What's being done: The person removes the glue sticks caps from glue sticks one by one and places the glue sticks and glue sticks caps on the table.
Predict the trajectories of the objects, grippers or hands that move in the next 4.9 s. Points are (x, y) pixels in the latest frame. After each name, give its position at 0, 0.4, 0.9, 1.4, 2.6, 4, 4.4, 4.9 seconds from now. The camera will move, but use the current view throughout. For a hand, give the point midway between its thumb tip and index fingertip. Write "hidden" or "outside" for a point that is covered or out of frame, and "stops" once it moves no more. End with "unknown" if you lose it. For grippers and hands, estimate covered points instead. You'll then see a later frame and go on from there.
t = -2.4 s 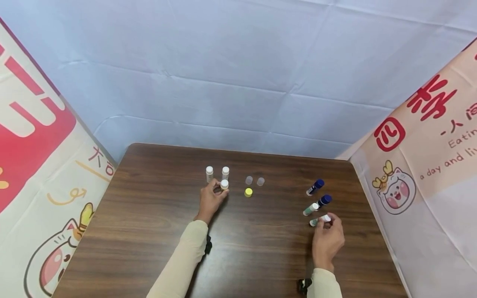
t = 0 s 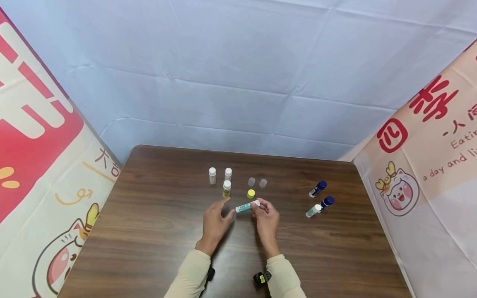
teal glue stick: (246, 207) (238, 209) (237, 211) (229, 208) (224, 205) stops
left hand: (238, 204) (246, 207) (247, 210) (239, 208) (233, 204) stops
right hand: (261, 201) (253, 203) (250, 205) (257, 200) (257, 202) (254, 206) stops

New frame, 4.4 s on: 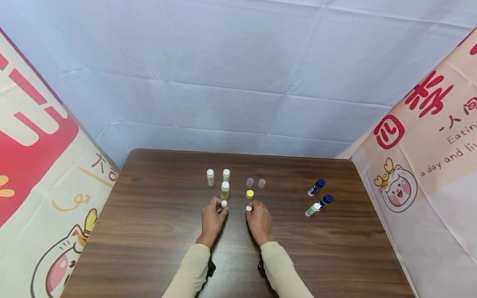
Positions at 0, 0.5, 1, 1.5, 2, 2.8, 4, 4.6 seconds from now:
light green glue stick: (312, 210) (312, 210) (312, 210) (312, 210) (312, 210) (311, 210) (262, 207) (247, 207)
white glue stick cap: (317, 207) (317, 207) (317, 207) (317, 207) (317, 207) (317, 206) (273, 205) (259, 204)
right hand: (254, 208) (255, 208) (268, 208) (310, 205) (323, 205) (319, 205) (278, 202) (262, 203)

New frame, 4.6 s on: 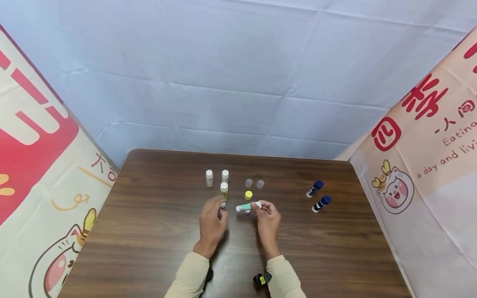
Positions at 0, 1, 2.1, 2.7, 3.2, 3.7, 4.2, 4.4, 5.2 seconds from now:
light green glue stick: (246, 207) (236, 210) (235, 214) (236, 212) (232, 213) (233, 215) (232, 228) (227, 221) (207, 204)
white glue stick cap: (257, 204) (247, 205) (242, 207) (240, 202) (238, 203) (238, 202) (241, 200) (248, 195) (260, 202)
left hand: (228, 205) (243, 209) (243, 214) (244, 211) (240, 209) (241, 213) (239, 223) (235, 218) (214, 204)
right hand: (261, 204) (248, 206) (246, 206) (243, 202) (242, 202) (241, 202) (246, 199) (254, 195) (264, 201)

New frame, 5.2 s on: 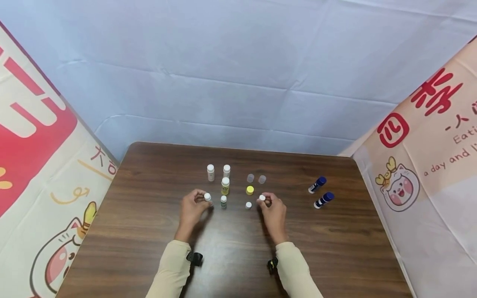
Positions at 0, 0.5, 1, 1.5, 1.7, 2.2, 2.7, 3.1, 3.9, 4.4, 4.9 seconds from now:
right hand: (266, 197) (265, 204) (264, 205) (264, 206) (263, 207) (264, 207) (264, 207) (264, 207) (263, 207) (279, 203) (330, 198)

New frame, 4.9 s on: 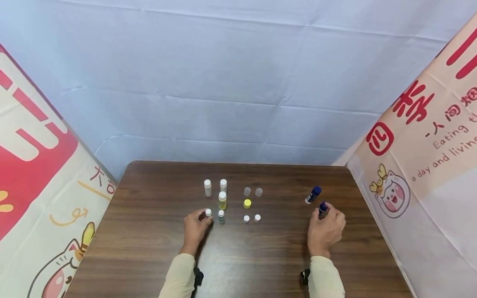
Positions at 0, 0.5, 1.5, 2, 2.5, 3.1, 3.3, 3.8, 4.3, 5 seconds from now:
dark blue glue stick: (319, 213) (318, 212) (302, 215) (281, 214) (257, 217) (240, 222) (238, 225) (236, 227) (232, 234) (209, 224)
dark blue glue stick cap: (323, 207) (322, 208) (313, 210) (293, 209) (271, 212) (255, 217) (253, 218) (250, 219) (257, 211) (255, 216)
left hand: (216, 214) (216, 214) (216, 214) (215, 211) (221, 211) (246, 222) (247, 225) (245, 228) (238, 232) (217, 225)
right hand: (325, 206) (325, 205) (315, 207) (296, 206) (275, 209) (259, 216) (255, 218) (252, 219) (262, 209) (258, 214)

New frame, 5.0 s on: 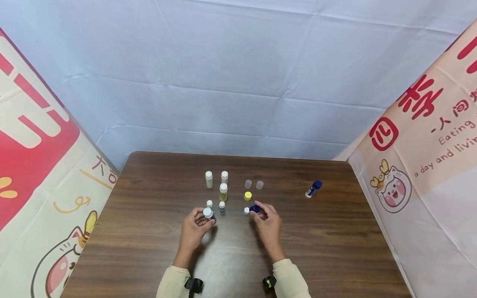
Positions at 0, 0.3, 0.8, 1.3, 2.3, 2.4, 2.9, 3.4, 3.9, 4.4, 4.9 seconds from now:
dark blue glue stick cap: (255, 209) (252, 214) (249, 218) (248, 220) stops
right hand: (259, 207) (256, 212) (253, 217) (252, 221) (252, 221) (252, 221) (254, 218) (291, 200) (318, 192) (323, 184) (319, 182)

